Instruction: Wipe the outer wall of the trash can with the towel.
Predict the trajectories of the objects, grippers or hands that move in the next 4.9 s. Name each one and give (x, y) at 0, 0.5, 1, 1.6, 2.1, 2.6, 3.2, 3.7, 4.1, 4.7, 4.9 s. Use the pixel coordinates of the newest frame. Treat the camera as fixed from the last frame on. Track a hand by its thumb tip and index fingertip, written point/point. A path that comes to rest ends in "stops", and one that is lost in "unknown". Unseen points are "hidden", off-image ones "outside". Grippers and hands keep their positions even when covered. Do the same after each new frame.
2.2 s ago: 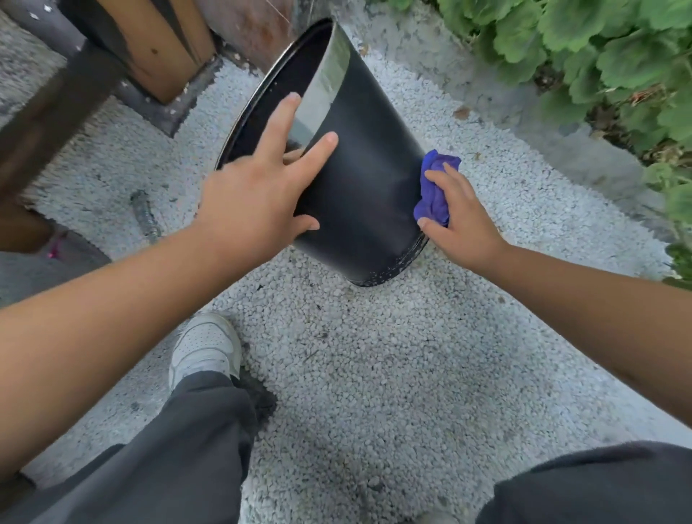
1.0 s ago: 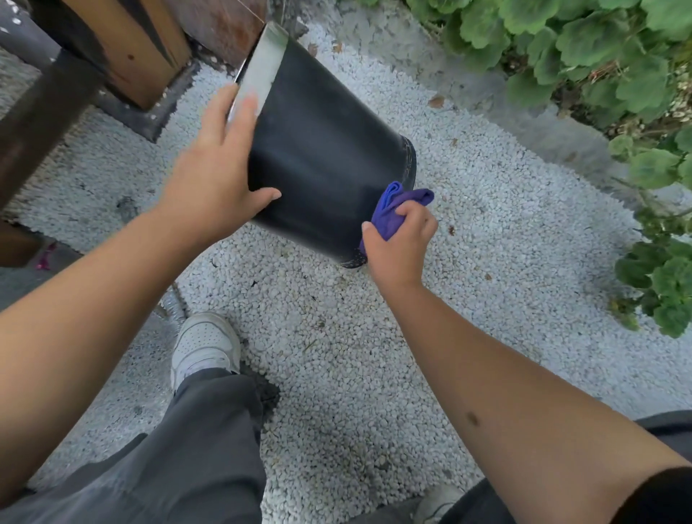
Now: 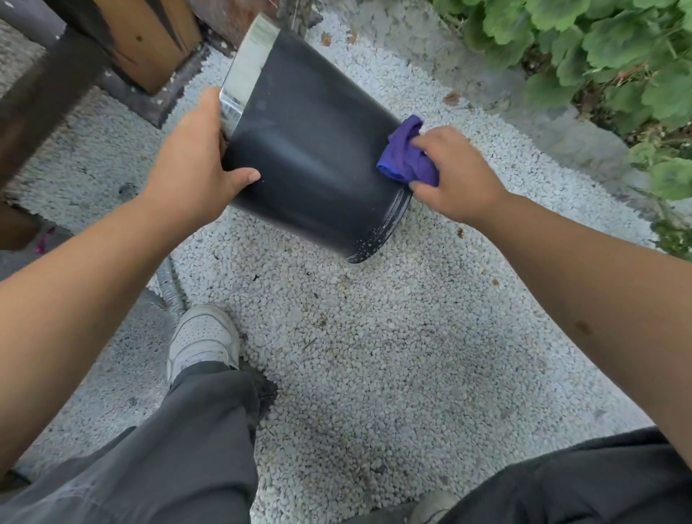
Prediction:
black trash can with silver rim: (309, 146) (313, 145) (317, 142) (316, 144) (329, 152) (331, 123) (357, 119) (319, 118) (320, 113) (327, 110) (308, 127)
purple towel: (407, 154) (401, 164) (382, 208) (410, 178) (423, 164) (423, 180) (451, 176) (422, 155) (387, 190) (413, 173) (415, 168)
left hand: (259, 174)/(227, 129) (262, 173)/(234, 119) (260, 169)/(231, 105) (239, 164)/(243, 80) (299, 178)/(274, 58) (314, 123)/(289, 1) (316, 150)/(287, 63) (319, 99)/outside (321, 94)/outside (288, 140)/(246, 63) (291, 142)/(251, 16)
right hand: (410, 186)/(409, 153) (399, 180)/(401, 158) (399, 206)/(380, 207) (417, 168)/(415, 180) (427, 166)/(423, 163) (430, 177)/(432, 171) (459, 170)/(460, 169) (433, 161)/(424, 162) (388, 195)/(409, 193) (420, 172)/(431, 174) (423, 170)/(428, 166)

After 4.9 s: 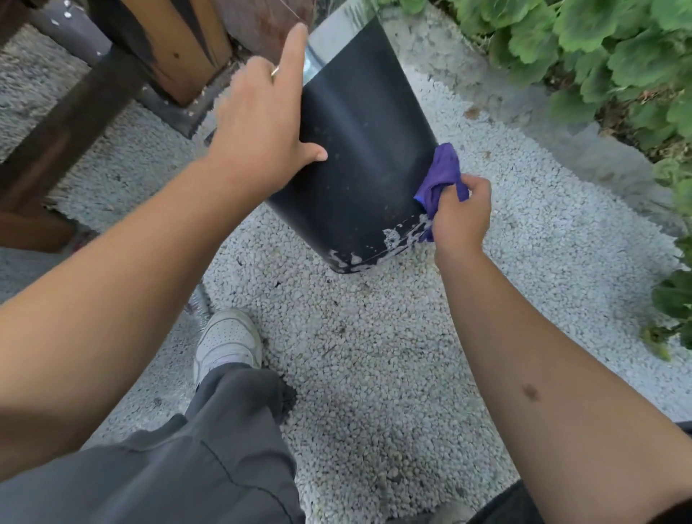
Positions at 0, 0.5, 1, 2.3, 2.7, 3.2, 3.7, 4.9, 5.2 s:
black trash can with silver rim: (341, 143) (337, 152) (352, 151) (329, 165) (329, 167) (363, 159) (360, 153) (367, 159) (355, 145)
purple towel: (439, 182) (411, 201) (391, 239) (386, 236) (384, 244) (448, 204) (448, 192) (464, 182) (447, 168)
left hand: (323, 156)/(293, 40) (320, 187)/(305, 80) (334, 184)/(330, 75) (318, 217)/(336, 113) (283, 192)/(240, 96) (361, 150)/(365, 46) (349, 201)/(381, 98) (344, 168)/(342, 55) (349, 183)/(363, 77)
right hand: (448, 184)/(453, 180) (418, 204)/(425, 201) (392, 241)/(414, 236) (387, 240)/(399, 232) (388, 243)/(405, 234) (452, 200)/(454, 199) (454, 186)/(454, 185) (460, 175)/(469, 166) (446, 171)/(456, 155)

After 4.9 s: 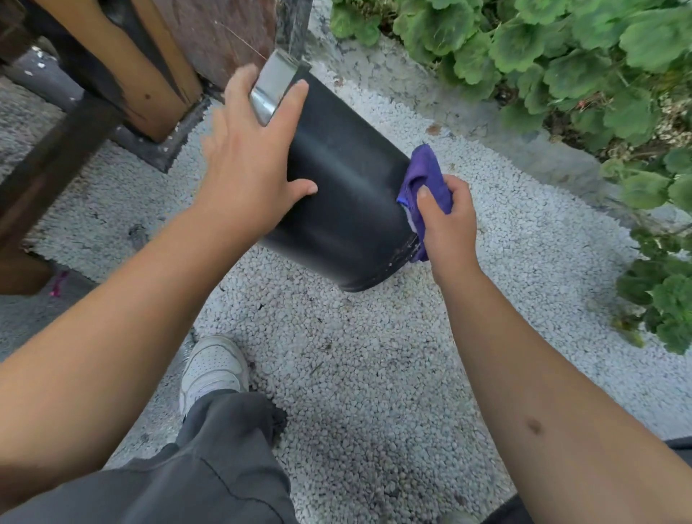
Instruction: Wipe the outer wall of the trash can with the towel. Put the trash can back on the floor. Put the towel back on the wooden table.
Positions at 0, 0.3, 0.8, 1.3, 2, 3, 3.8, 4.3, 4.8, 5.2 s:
black trash can with silver rim: (330, 182) (318, 169) (338, 160) (345, 165) (353, 167) (410, 200) (366, 137) (367, 137) (372, 126) (372, 126)
purple towel: (424, 194) (408, 183) (395, 231) (391, 248) (372, 346) (544, 220) (471, 192) (482, 199) (454, 236) (455, 237)
left hand: (309, 191)/(295, 91) (317, 204)/(319, 107) (336, 193)/(349, 103) (340, 199)/(360, 107) (362, 176)/(374, 100) (334, 209)/(326, 224) (268, 112)/(271, 115) (259, 115)/(239, 120) (434, 235)/(430, 227) (424, 200)/(415, 199)
right hand: (419, 189)/(428, 180) (407, 186)/(415, 171) (388, 242)/(407, 220) (386, 259)/(408, 238) (346, 330)/(362, 324) (500, 191)/(525, 210) (452, 152)/(468, 168) (460, 136)/(469, 178) (466, 243)/(448, 197) (479, 258)/(461, 240)

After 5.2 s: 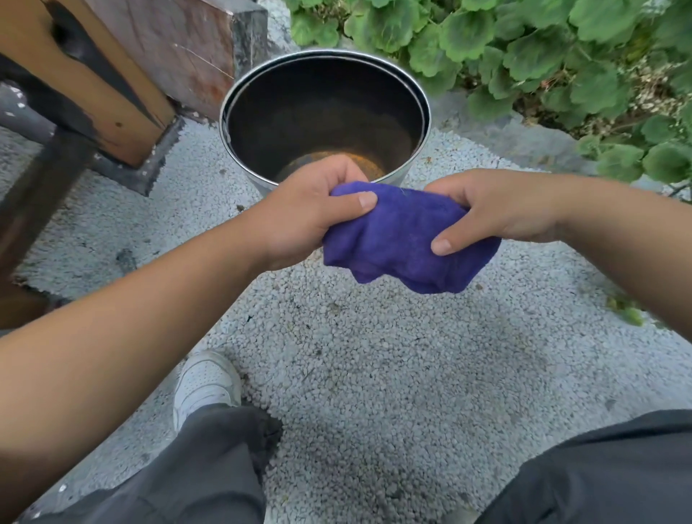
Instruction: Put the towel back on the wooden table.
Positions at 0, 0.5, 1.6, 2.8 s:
purple towel: (407, 236) (391, 158) hidden hidden
left hand: (370, 202)/(361, 201) (335, 164)/(355, 142) unknown
right hand: (432, 254)/(417, 237) (442, 138)/(439, 113) unknown

